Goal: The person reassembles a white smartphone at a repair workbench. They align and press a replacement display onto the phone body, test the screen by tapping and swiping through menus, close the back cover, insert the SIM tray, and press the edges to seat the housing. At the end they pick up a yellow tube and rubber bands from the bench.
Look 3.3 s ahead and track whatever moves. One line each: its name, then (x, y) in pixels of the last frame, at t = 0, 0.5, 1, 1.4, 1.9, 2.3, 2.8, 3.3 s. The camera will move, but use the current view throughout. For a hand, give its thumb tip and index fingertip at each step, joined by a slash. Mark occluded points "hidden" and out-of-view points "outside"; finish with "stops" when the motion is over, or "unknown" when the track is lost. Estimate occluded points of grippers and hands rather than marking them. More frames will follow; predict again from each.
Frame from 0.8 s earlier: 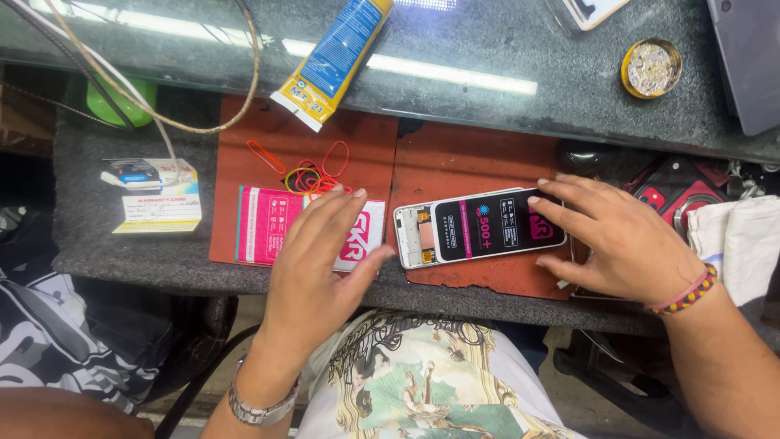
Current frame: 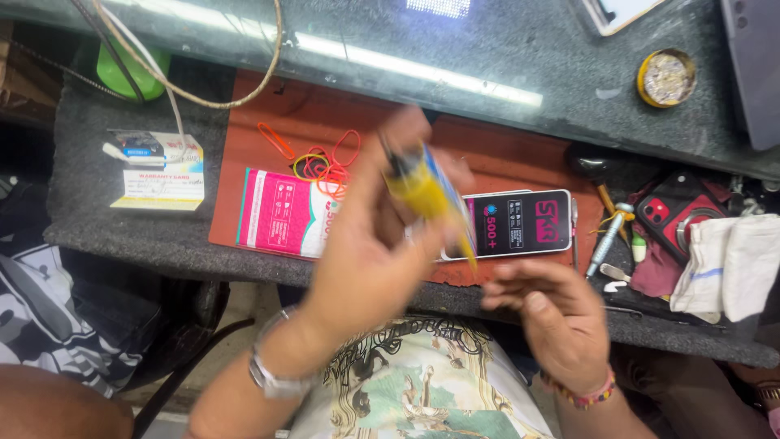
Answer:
yellow and blue glue tube: (431, 195) (471, 367) (485, 396) (487, 391) (507, 325) stops
left hand: (442, 237)/(413, 146) (455, 391)/(466, 367) (469, 430)/(465, 380) (477, 422)/(473, 378) (459, 348)/(459, 305) (454, 346)/(453, 327) (445, 353)/(446, 338) (435, 352)/(440, 336)
right hand: (532, 297)/(519, 258) (502, 339)/(521, 315) (576, 401)/(549, 364) (547, 407)/(530, 373) (552, 332)/(533, 299) (551, 332)/(534, 303) (552, 333)/(532, 304) (555, 325)/(534, 299)

